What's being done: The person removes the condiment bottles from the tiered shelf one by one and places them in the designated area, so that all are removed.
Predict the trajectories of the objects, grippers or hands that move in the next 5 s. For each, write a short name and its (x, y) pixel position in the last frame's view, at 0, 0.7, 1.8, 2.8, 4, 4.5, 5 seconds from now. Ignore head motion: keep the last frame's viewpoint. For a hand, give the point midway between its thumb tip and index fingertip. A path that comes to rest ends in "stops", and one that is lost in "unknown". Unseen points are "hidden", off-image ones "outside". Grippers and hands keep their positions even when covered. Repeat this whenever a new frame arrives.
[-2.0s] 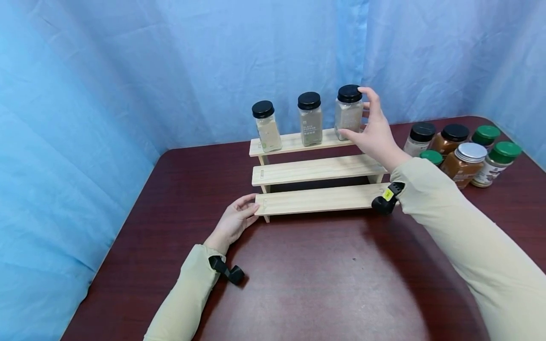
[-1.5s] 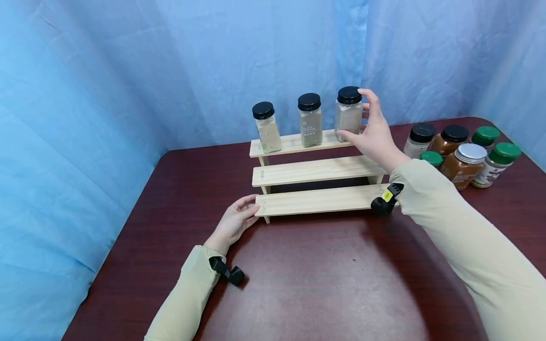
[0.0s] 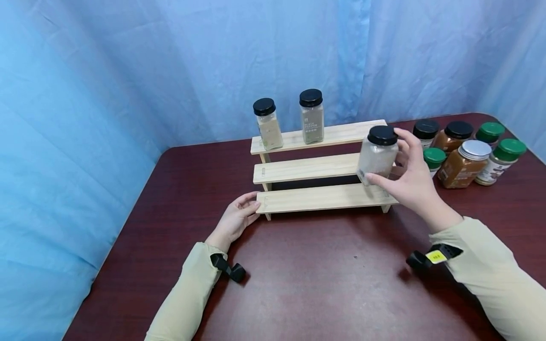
black-lidded square jar of light gray spice: (377, 156) (415, 183) (441, 192) (440, 193) hidden (441, 190) (441, 190)
right hand: (384, 153) (423, 180) (447, 189) (451, 189) (341, 106) (313, 112) (311, 114)

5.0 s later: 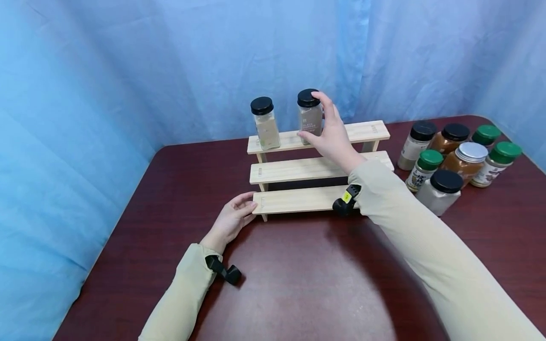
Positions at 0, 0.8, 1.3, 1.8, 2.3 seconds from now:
black-lidded square jar of dark gray spice: (310, 117) (309, 117) (312, 132) (321, 157) hidden
right hand: (310, 114) (308, 115) (312, 130) (324, 152) unknown

